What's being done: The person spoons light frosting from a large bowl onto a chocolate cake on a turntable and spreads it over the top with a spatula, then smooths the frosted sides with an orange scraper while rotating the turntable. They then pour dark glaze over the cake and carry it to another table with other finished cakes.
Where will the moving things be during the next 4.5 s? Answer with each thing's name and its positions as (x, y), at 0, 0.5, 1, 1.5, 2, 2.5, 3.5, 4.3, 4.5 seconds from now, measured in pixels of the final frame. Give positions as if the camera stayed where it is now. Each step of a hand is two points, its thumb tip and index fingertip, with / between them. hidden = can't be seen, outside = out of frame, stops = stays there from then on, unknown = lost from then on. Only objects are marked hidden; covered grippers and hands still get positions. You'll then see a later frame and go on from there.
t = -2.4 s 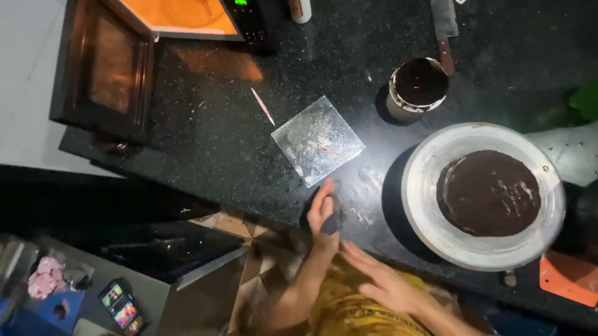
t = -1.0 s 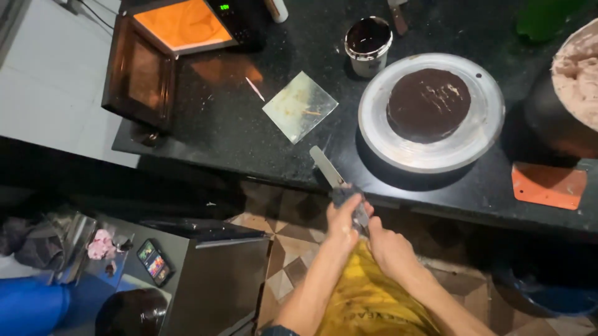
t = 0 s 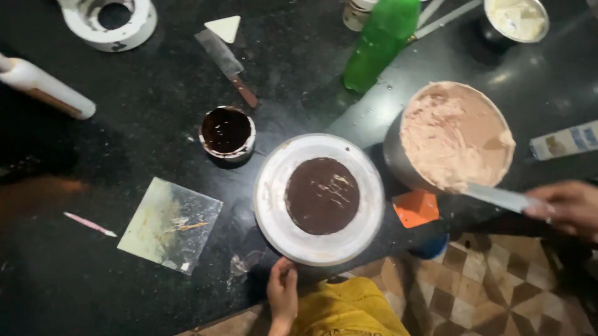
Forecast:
long metal icing spatula: (519, 202) (382, 216) (517, 230) (559, 218) (552, 232) (546, 255) (493, 271) (477, 241) (460, 270)
large metal bowl of frosting: (450, 138) (450, 138) (432, 147) (475, 192) (483, 203) (477, 194) (468, 205) (469, 197) (466, 185)
round silver cake turntable: (319, 200) (335, 206) (303, 212) stops
left hand: (291, 271)/(286, 259) (280, 270)/(278, 259) (389, 171)/(366, 162) (435, 175)/(435, 157) (445, 202)/(435, 205) (446, 189)/(441, 185) (445, 183)/(445, 169) (445, 182)/(436, 191) (437, 170)/(426, 183)
right hand: (524, 210)/(521, 209) (412, 241)/(395, 219) (525, 252)/(513, 230) (504, 212)/(499, 203) (490, 235)/(487, 233) (493, 258)/(491, 260) (454, 275)/(449, 272) (474, 249)/(469, 234) (472, 293)/(468, 264)

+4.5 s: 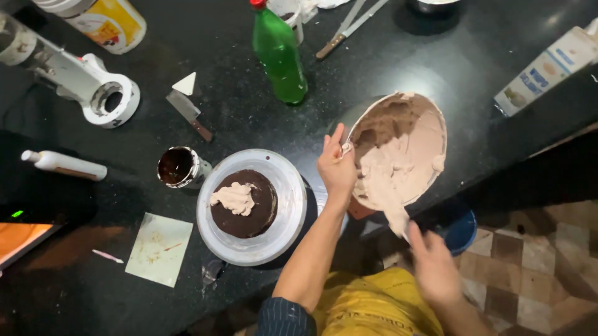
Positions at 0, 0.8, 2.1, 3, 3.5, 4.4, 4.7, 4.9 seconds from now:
long metal icing spatula: (407, 233) (465, 179) (331, 189) (321, 201) (320, 200) (319, 220) (318, 222) (325, 214)
large metal bowl of frosting: (394, 153) (401, 163) (404, 113) stops
round silver cake turntable: (251, 207) (251, 207) (280, 202) (276, 199) (266, 201) (275, 199) (266, 202) (275, 201)
left hand: (349, 145)/(343, 159) (363, 157)/(352, 165) (270, 251)/(279, 249) (288, 252)/(295, 254) (263, 242)/(271, 241) (280, 244)/(287, 244) (278, 251)/(285, 247) (288, 252)/(294, 251)
right hand: (424, 254)/(412, 226) (437, 189)/(421, 174) (346, 211)/(331, 189) (328, 226)/(317, 206) (326, 224)/(321, 206) (325, 231)/(315, 211) (327, 226)/(322, 209) (329, 225)/(321, 204)

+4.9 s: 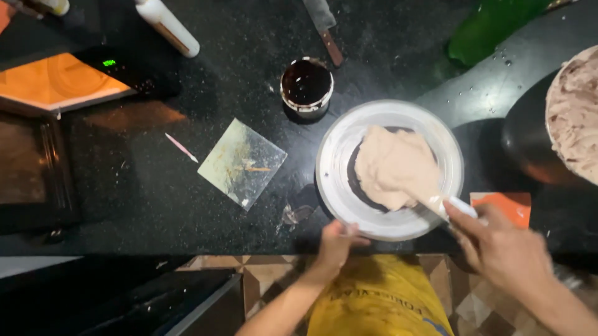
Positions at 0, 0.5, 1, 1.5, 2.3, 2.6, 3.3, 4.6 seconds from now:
long metal icing spatula: (453, 209) (464, 192) (481, 187) (454, 205) (449, 204) (445, 205) (435, 219) outside
round silver cake turntable: (390, 171) (388, 174) (388, 168) (390, 166) (386, 168) (387, 164) (384, 173) (355, 162)
round chocolate cake: (394, 168) (391, 168) (391, 165) (395, 163) (393, 165) (391, 161) (389, 166) (358, 161)
left hand: (355, 224)/(359, 224) (340, 218)/(347, 217) (363, 228)/(367, 227) (346, 210)/(351, 209) (382, 250)/(387, 250) (375, 249)/(380, 257) (382, 261)/(381, 258) (392, 264)/(401, 250)
right hand: (457, 224)/(449, 195) (463, 224)/(454, 199) (475, 223)/(468, 199) (466, 230)/(458, 203) (460, 228)/(452, 203) (459, 227)/(448, 201) (449, 238)/(439, 212) outside

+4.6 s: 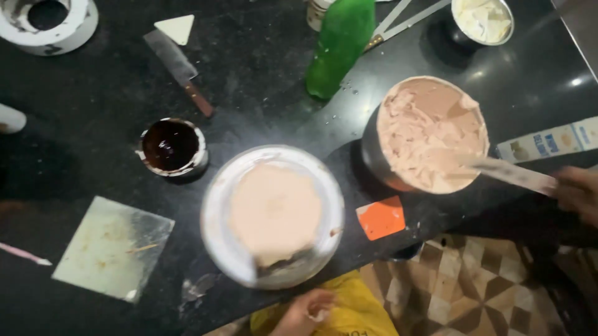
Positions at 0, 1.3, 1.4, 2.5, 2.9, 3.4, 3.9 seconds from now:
long metal icing spatula: (523, 177) (506, 167) (509, 153) (292, 236) (300, 244) (276, 225) (300, 221)
round silver cake turntable: (272, 217) (282, 194) (297, 189) (307, 184) (307, 181) stops
round chocolate cake: (275, 215) (281, 185) (297, 179) (312, 176) (316, 171) stops
left hand: (326, 315)/(331, 297) (331, 245)/(327, 240) (303, 254)/(305, 252) (308, 246)/(306, 237) (295, 246)/(297, 237) (300, 244)/(298, 233) (293, 243)/(294, 236)
right hand: (558, 222)/(550, 216) (522, 173)/(513, 173) (520, 167)/(499, 166) (328, 240)/(314, 230) (336, 261)/(311, 246) (321, 253)/(269, 252) (311, 242)/(306, 234)

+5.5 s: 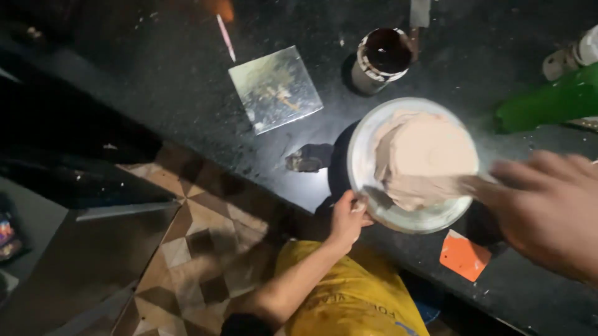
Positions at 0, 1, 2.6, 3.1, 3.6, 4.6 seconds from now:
long metal icing spatula: hidden (430, 169) hidden (465, 180) (435, 137) outside
round silver cake turntable: (413, 165) (409, 165) (397, 168) (416, 174) (412, 168) (389, 160)
round chocolate cake: (425, 160) (424, 156) (404, 163) (430, 166) (425, 162) (394, 158)
left hand: (363, 199)/(366, 196) (366, 194)/(367, 190) (381, 228)/(381, 222) (371, 206)/(372, 203) (374, 213)/(377, 209) (442, 278)/(443, 249)

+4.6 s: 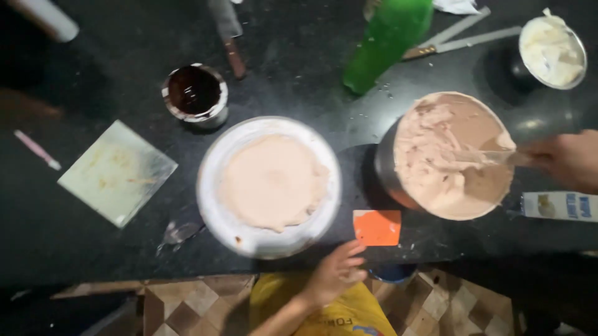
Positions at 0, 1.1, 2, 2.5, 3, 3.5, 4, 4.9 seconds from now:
long metal icing spatula: (519, 159) (407, 190) (292, 208) (272, 200) (277, 201) (282, 214) (266, 205) (268, 199)
round silver cake turntable: (269, 187) (313, 188) (306, 181) (296, 178) stops
round chocolate cake: (273, 182) (325, 178) (313, 169) (304, 167) (305, 172) (301, 169) (308, 165) (306, 170)
left hand: (361, 270)/(355, 238) (286, 238)/(291, 230) (284, 234)/(289, 224) (290, 234)/(293, 229) (266, 239)/(272, 226) (273, 234)/(273, 225) (299, 236)/(295, 228) (296, 240)/(294, 234)
right hand: (536, 158)/(524, 155) (457, 200)/(440, 180) (310, 247)/(294, 231) (284, 242)/(250, 229) (320, 250)/(277, 229) (290, 249)/(273, 234) (276, 243)/(265, 231) (274, 232)/(265, 217)

